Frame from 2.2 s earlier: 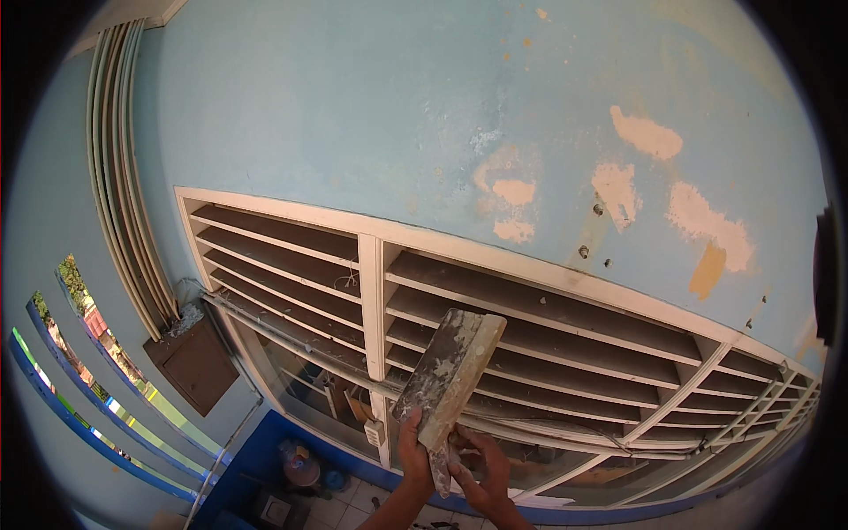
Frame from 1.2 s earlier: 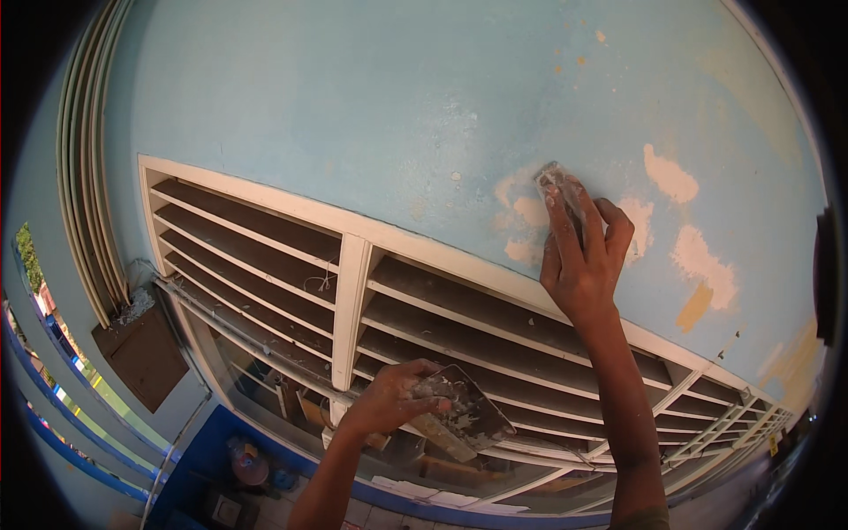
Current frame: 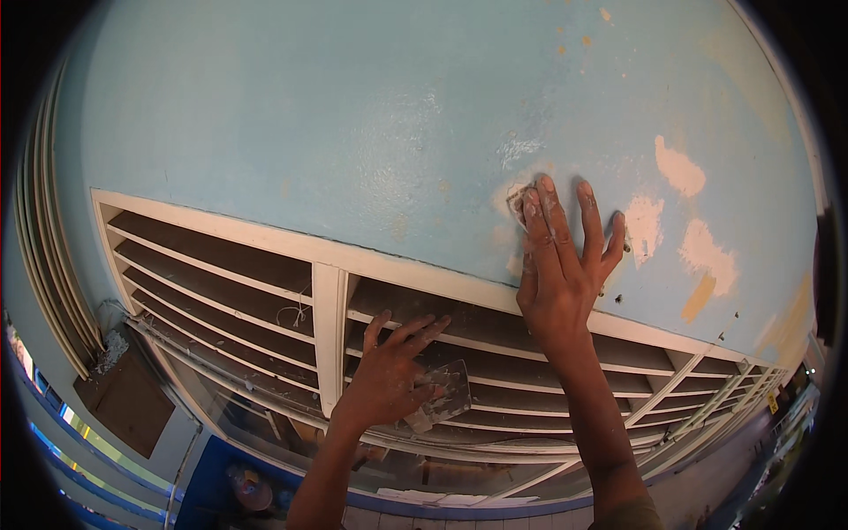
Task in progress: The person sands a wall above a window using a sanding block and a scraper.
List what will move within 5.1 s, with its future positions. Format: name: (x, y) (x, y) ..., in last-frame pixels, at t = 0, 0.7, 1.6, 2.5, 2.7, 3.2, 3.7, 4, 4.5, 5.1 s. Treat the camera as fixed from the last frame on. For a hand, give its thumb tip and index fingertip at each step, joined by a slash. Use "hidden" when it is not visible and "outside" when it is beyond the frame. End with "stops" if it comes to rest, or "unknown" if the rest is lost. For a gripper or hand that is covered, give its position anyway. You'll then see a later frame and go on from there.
folded dusty sandpaper pad: (527, 205) (531, 196) (531, 194) (529, 254) (540, 182) (521, 254) (537, 207) (534, 226) (510, 271) (502, 264)
left hand: (439, 397)/(427, 390) (439, 396)/(428, 389) (442, 395)/(429, 386) (434, 395)/(424, 382) (439, 394)/(427, 380) (435, 389)/(419, 380) (435, 393)/(439, 347) (437, 392)/(430, 369) (439, 391)/(442, 317) (438, 391)/(439, 316)
right hand: (541, 243)/(528, 199) (539, 234)/(533, 191) (533, 226)/(532, 180) (524, 273)/(529, 236) (536, 219)/(542, 173) (518, 269)/(524, 232) (538, 242)/(536, 206) (525, 262)/(517, 229) (515, 291)/(502, 261) (518, 284)/(503, 251)

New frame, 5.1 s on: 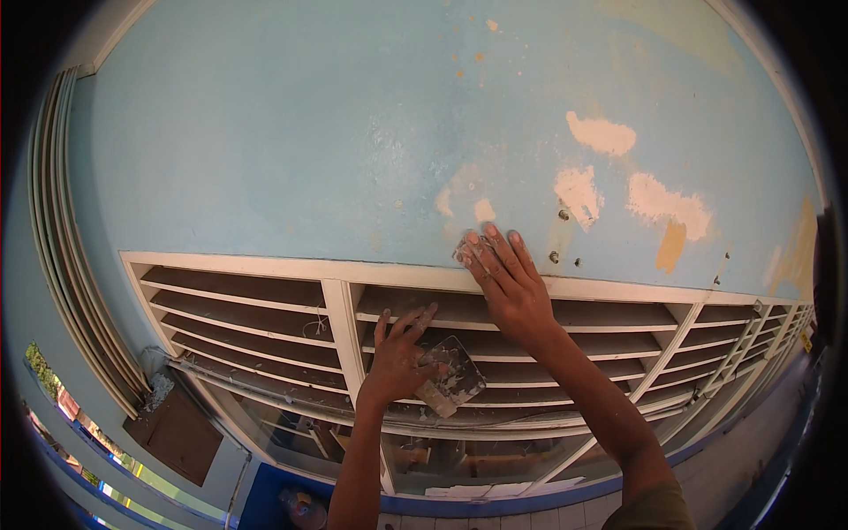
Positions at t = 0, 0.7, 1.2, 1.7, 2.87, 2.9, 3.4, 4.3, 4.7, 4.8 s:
wide plaster-stained metal scraper: (449, 376) (446, 378) (444, 379) (445, 378) (459, 385) (459, 384) (461, 384) (501, 388) (502, 384) (509, 381)
folded dusty sandpaper pad: (473, 253) (630, 214) (596, 143) (566, 113) (573, 160) (572, 156) (548, 107) (597, 148) (602, 137) (606, 99)
right hand: (491, 267)/(471, 242) (630, 232)/(630, 197) (600, 170)/(596, 139) (573, 147)/(562, 122) (568, 161)/(559, 132) (570, 167)/(562, 139) (551, 137)/(546, 106) (599, 173)/(597, 142) (601, 165)/(601, 133) (602, 127)/(602, 92)

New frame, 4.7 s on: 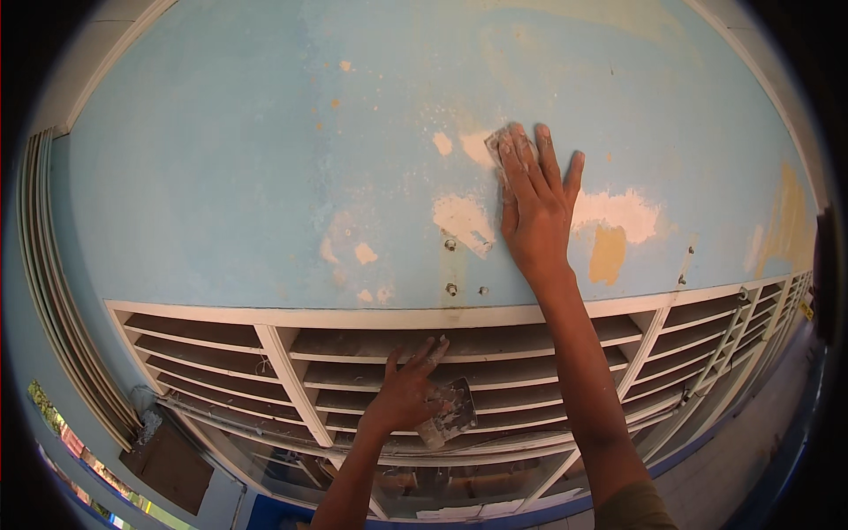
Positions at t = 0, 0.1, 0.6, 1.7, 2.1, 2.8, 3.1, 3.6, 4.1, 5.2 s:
wide plaster-stained metal scraper: (445, 412) (452, 409) (451, 406) (456, 406) (453, 407) (455, 405) (458, 404) (459, 405) (463, 404) (455, 405)
folded dusty sandpaper pad: (504, 148) (501, 105) (503, 111) (502, 182) (497, 207) (511, 179) (519, 167) (481, 165) (467, 102) (465, 161)
left hand: (449, 408)/(439, 392) (454, 404)/(447, 377) (454, 403)/(452, 353) (458, 403)/(454, 347) (453, 402)/(450, 365) (454, 399)/(447, 339) (455, 399)/(452, 340) (462, 403)/(454, 340) (465, 402)/(458, 348) (460, 400)/(452, 339)
right hand: (510, 179)/(500, 144) (504, 137)/(494, 99) (508, 140)/(495, 104) (505, 203)/(496, 173) (500, 217)/(492, 188) (519, 202)/(510, 170) (517, 196)/(512, 159) (496, 188)/(474, 166) (476, 140)/(453, 118) (493, 177)/(466, 162)

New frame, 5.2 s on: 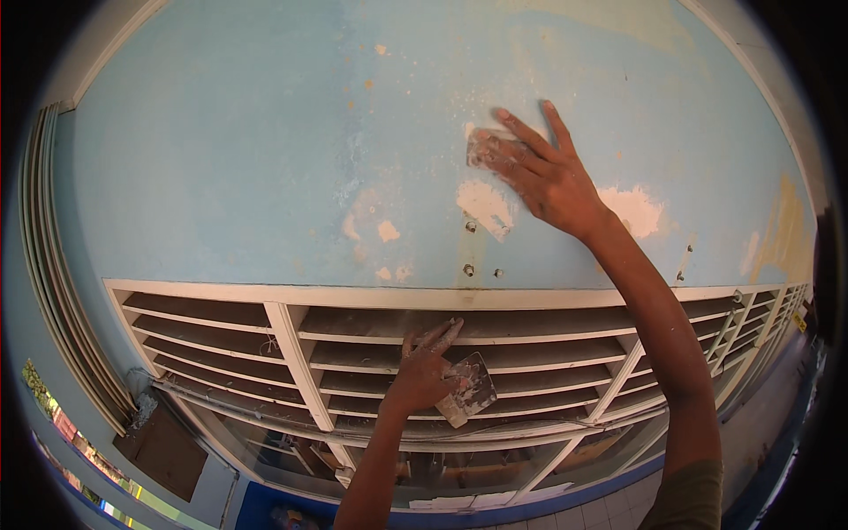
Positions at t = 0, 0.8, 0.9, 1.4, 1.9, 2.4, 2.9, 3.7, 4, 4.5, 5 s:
wide plaster-stained metal scraper: (462, 388) (465, 388) (464, 388) (463, 389) (473, 437) (496, 479) (449, 486) (402, 482) (408, 483) (445, 490) (464, 489)
folded dusty sandpaper pad: (488, 150) (505, 143) (511, 148) (497, 176) (598, 298) (519, 422) (527, 429) (512, 439) (480, 483) (459, 479) (465, 471)
left hand: (467, 384)/(462, 323) (467, 385)/(460, 321) (464, 383)/(458, 319) (461, 383)/(454, 321) (466, 432)/(465, 421) (478, 470)/(487, 440) (431, 479)/(425, 477) (387, 473)/(374, 482) (392, 478)/(382, 475) (425, 477)/(430, 471) (468, 472)/(450, 468)
right hand: (513, 167)/(489, 150) (518, 176)/(499, 150) (537, 173)/(510, 155) (507, 200)/(484, 184) (607, 301)/(595, 283) (516, 441)/(513, 402) (531, 434)/(528, 418) (504, 448)/(504, 445) (477, 495)/(478, 482) (471, 474)/(461, 472) (467, 482)/(469, 464)

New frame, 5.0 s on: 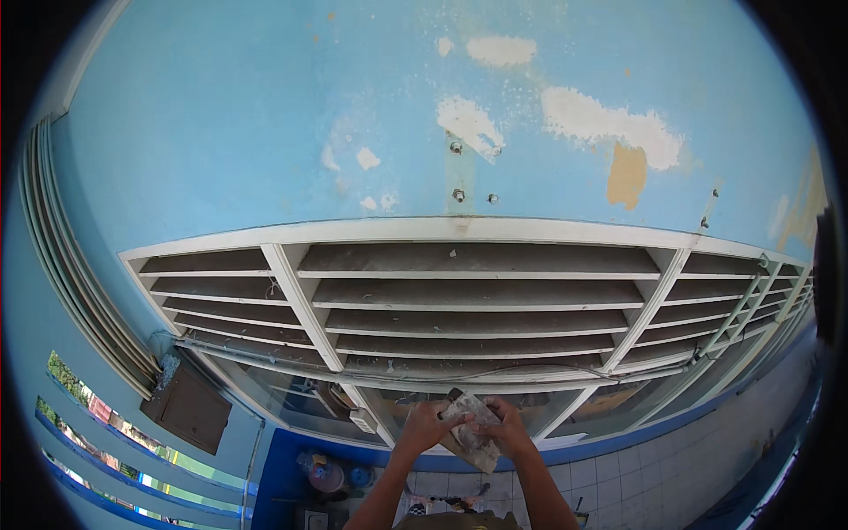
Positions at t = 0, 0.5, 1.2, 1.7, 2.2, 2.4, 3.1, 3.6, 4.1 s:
wide plaster-stained metal scraper: (466, 435) (463, 427) (447, 349) (450, 333) (443, 341) (446, 344) (459, 339) stops
folded dusty sandpaper pad: (469, 415) (490, 405) (572, 112) (542, 72) (545, 123) (555, 131) (561, 170) (586, 149) (616, 79)
left hand: (470, 416)/(454, 411) (463, 424)/(454, 403) (429, 335)/(420, 323) (437, 320)/(428, 302) (426, 326)/(418, 296) (436, 326)/(425, 277) (452, 315)/(446, 260) stops
right hand: (470, 427)/(473, 408) (484, 425)/(484, 412) (568, 144)/(572, 94) (551, 106)/(542, 48) (548, 159)/(540, 112) (561, 154)/(552, 110) (564, 187)/(559, 149) (586, 169)/(585, 127) (608, 116)/(613, 69)

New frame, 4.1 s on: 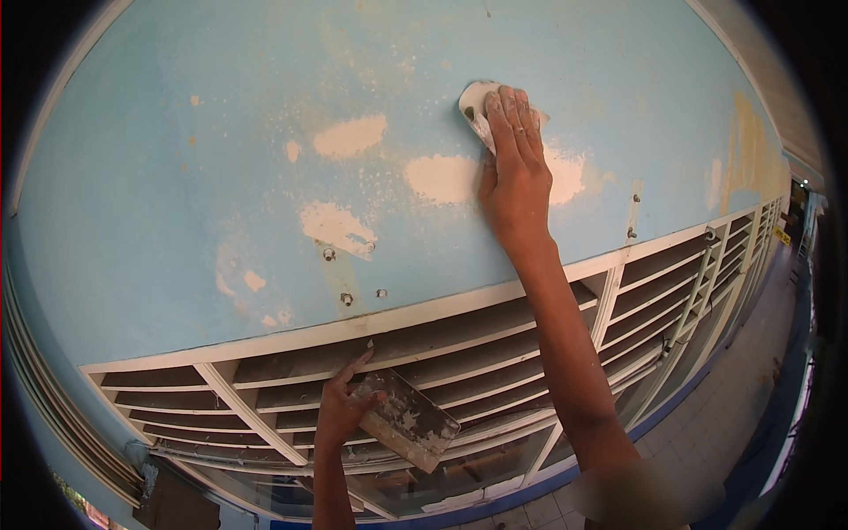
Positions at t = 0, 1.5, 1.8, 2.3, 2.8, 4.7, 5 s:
folded dusty sandpaper pad: (493, 117) (555, 154) (535, 185) (513, 160) (539, 221) (523, 182) (551, 124)
right hand: (494, 159)/(486, 106) (545, 194)/(556, 147) (538, 212)/(533, 164) (531, 199)/(510, 153) (544, 241)/(529, 208) (520, 213)/(517, 174) (551, 154)/(550, 111)

